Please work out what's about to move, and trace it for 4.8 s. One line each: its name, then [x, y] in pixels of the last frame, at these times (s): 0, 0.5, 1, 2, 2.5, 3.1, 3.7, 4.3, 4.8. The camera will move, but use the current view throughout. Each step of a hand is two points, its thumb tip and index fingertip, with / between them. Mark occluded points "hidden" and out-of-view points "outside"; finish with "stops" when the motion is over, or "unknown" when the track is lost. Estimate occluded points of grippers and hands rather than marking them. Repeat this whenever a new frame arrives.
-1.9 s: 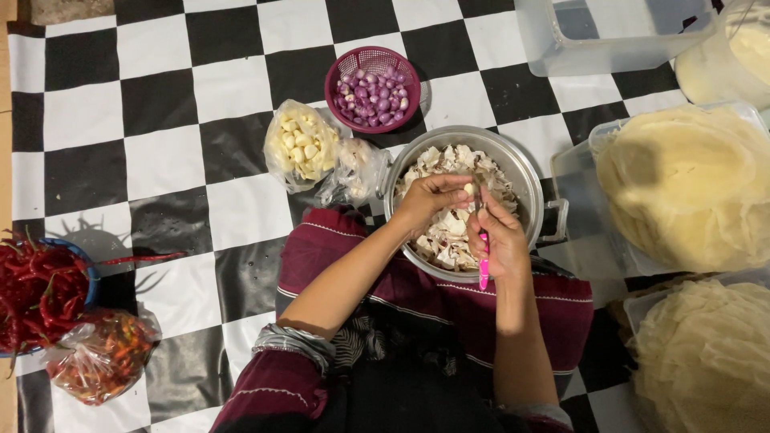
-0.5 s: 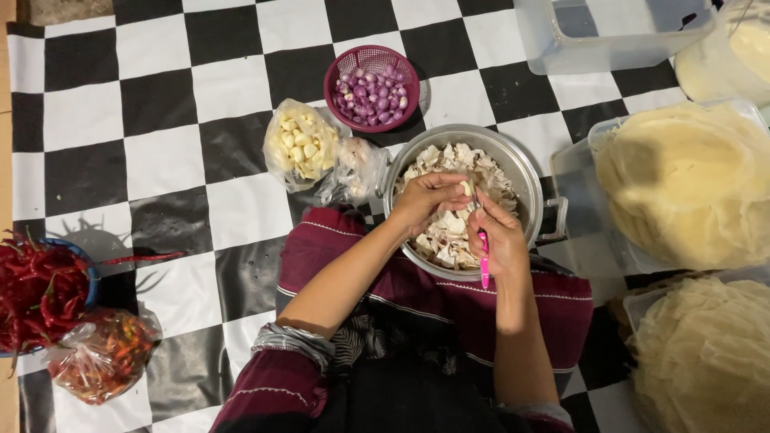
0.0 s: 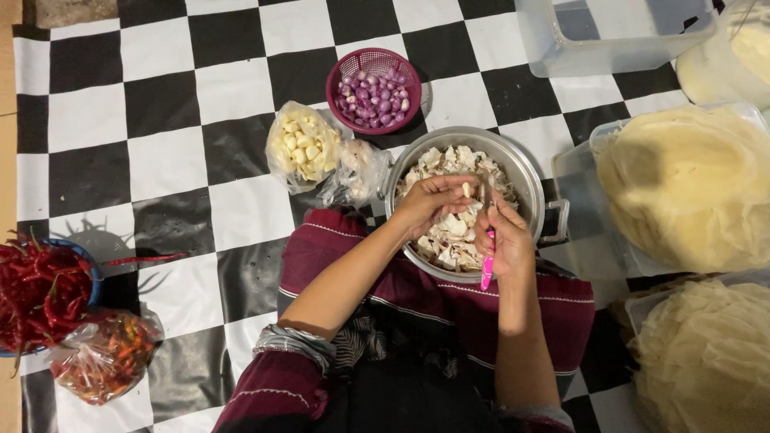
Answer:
clear plastic bag of unpeeled garlic: [357, 171] [357, 171] [357, 171] [357, 171] [357, 171] [357, 171] [366, 165] [356, 174] [375, 178]
left hand: [465, 190]/[473, 176] [461, 188]/[467, 177] [464, 194]/[467, 180] [467, 197]/[465, 176] [449, 192]/[454, 176] [338, 159]/[342, 151] [368, 191]/[368, 164] [338, 171]/[342, 164] [380, 178]/[375, 174]
right hand: [494, 210]/[490, 189] [486, 213]/[485, 190] [481, 217]/[479, 192] [479, 227]/[482, 195] [500, 210]/[497, 190] [506, 210]/[494, 191] [507, 201]/[483, 197] [498, 213]/[490, 208] [483, 218]/[474, 208]

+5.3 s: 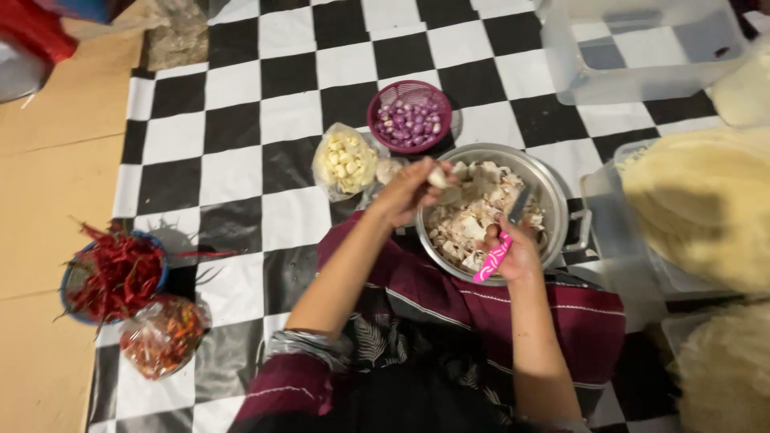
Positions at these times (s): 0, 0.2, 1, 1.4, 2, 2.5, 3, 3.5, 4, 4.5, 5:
pink-handled knife: [504, 237] [515, 235] [498, 235] [501, 236] [513, 233] [509, 235] [490, 238] [486, 230] [494, 229] [505, 243] [506, 241]
cluster of garlic cloves: [438, 178] [486, 193] [487, 200] [490, 201] [480, 208] [474, 208] [470, 216] [469, 222] [479, 218] [485, 216] [486, 218]
left hand: [432, 158]/[451, 168] [481, 185]/[480, 189] [481, 198]/[488, 193] [472, 208]/[486, 197] [473, 197]/[489, 190] [480, 196]/[486, 188] [480, 206]/[480, 200] [478, 209]/[476, 206] [487, 216]/[485, 206] stops
right hand: [507, 215]/[495, 221] [533, 209]/[496, 225] [498, 218]/[506, 193] [504, 215]/[511, 194] [524, 210]/[519, 202] [513, 214]/[505, 203] [486, 227]/[492, 201] [484, 222]/[488, 203] [492, 217]/[496, 209] [504, 221]/[502, 218] [505, 218]/[503, 218]

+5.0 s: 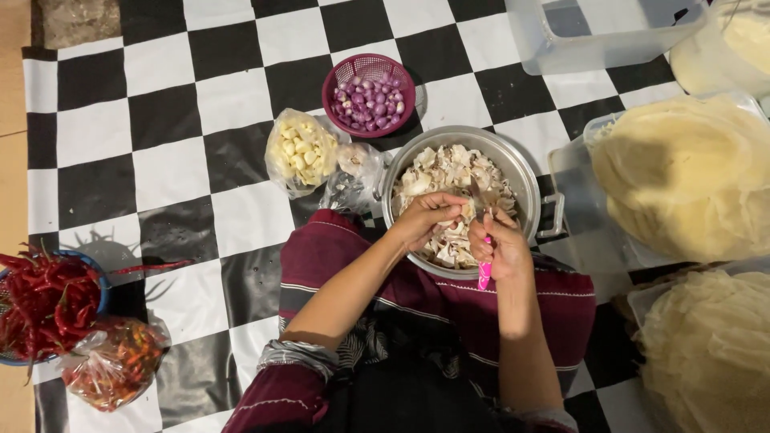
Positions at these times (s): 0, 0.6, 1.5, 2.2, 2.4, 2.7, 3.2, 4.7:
pink-handled knife: [487, 238] [479, 243] stops
cluster of garlic cloves: [464, 210] [462, 209] [450, 201] [451, 204] [452, 205] [452, 205] [450, 205] [458, 203]
left hand: [459, 208]/[464, 199] [465, 215]/[464, 201] [451, 197]/[458, 176] [454, 199]/[458, 185] [453, 199]/[457, 185] [455, 198]/[459, 184] [451, 198]/[456, 185] [459, 207]/[462, 189]
right hand: [485, 213]/[483, 213] [475, 222]/[474, 210] [476, 224]/[476, 193] [471, 222]/[470, 199] [470, 224]/[470, 200] [473, 223]/[471, 198] [470, 223]/[468, 200] [477, 219]/[472, 199]

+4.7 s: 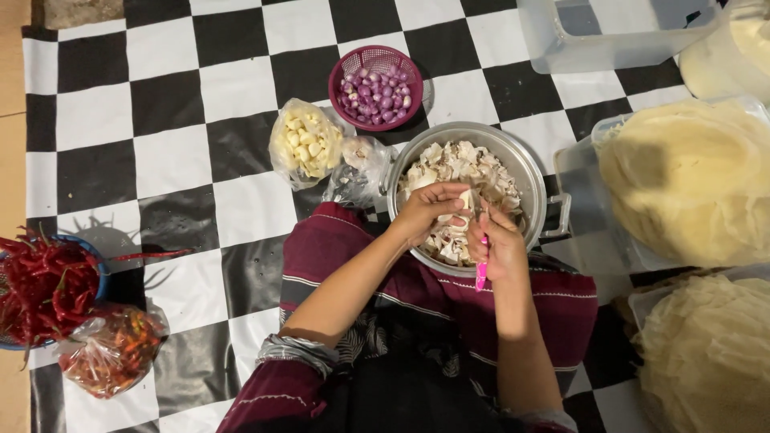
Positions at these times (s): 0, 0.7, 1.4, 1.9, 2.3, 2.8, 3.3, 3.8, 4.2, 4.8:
cluster of garlic cloves: [464, 200] [463, 200] [459, 198] [459, 198] [462, 195] [463, 196] [464, 195] [450, 205] [446, 212] [446, 214]
right hand: [483, 216]/[479, 196] [486, 217]/[483, 198] [480, 221]/[478, 198] [478, 220]/[476, 196] [479, 216]/[477, 193] [477, 217]/[475, 194] [478, 219]/[480, 192] [473, 223]/[474, 195] stops

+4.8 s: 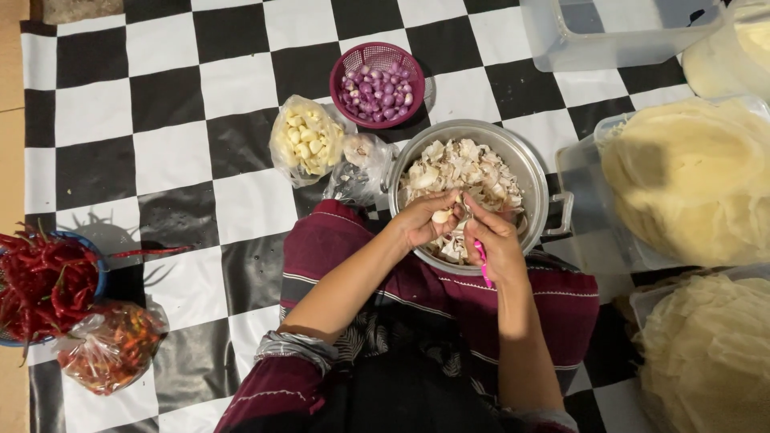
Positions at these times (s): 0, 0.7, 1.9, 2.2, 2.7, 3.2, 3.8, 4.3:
pink-handled knife: [476, 242] [500, 236] [482, 237] [495, 231] [507, 225] [507, 222] [504, 226] [489, 230]
cluster of garlic cloves: [446, 212] [453, 207] [458, 199] [454, 200] hidden hidden hidden hidden
left hand: [456, 192]/[461, 194] [461, 195]/[471, 190] [463, 198]/[466, 177] [461, 194]/[468, 178] [302, 142]/[298, 133] [305, 143]/[307, 149] [291, 157]/[288, 156] [424, 157]/[442, 143]
right hand: [471, 224]/[470, 198] [501, 214]/[502, 190] [481, 217]/[481, 189] [499, 207]/[497, 181] [513, 205]/[513, 182] [514, 204]/[516, 181] [510, 206]/[508, 188] [486, 210]/[485, 191]

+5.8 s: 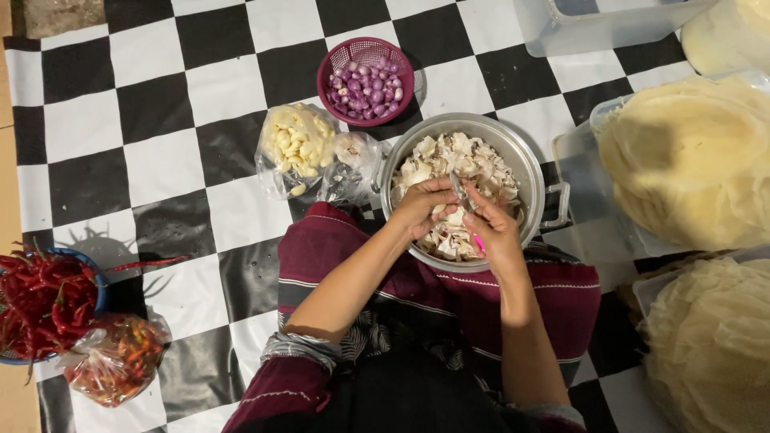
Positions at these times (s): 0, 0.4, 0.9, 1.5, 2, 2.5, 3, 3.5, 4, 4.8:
pink-handled knife: [469, 216] [472, 221] [493, 231] [506, 230] [480, 239] [480, 239] [478, 237] [478, 238] [487, 234] [479, 234]
pair of garlic cloves: [445, 207] [448, 210] [450, 210] [449, 205] [448, 205] [448, 203] [448, 201] [449, 200] [455, 203] [458, 192]
right hand: [468, 216]/[473, 186] [469, 211]/[471, 194] [491, 212]/[491, 196] [506, 206]/[504, 189] [476, 221]/[473, 191] [475, 221]/[473, 192] [474, 219]/[472, 191] [471, 219]/[469, 193] [484, 214]/[484, 190] [477, 212]/[480, 181]

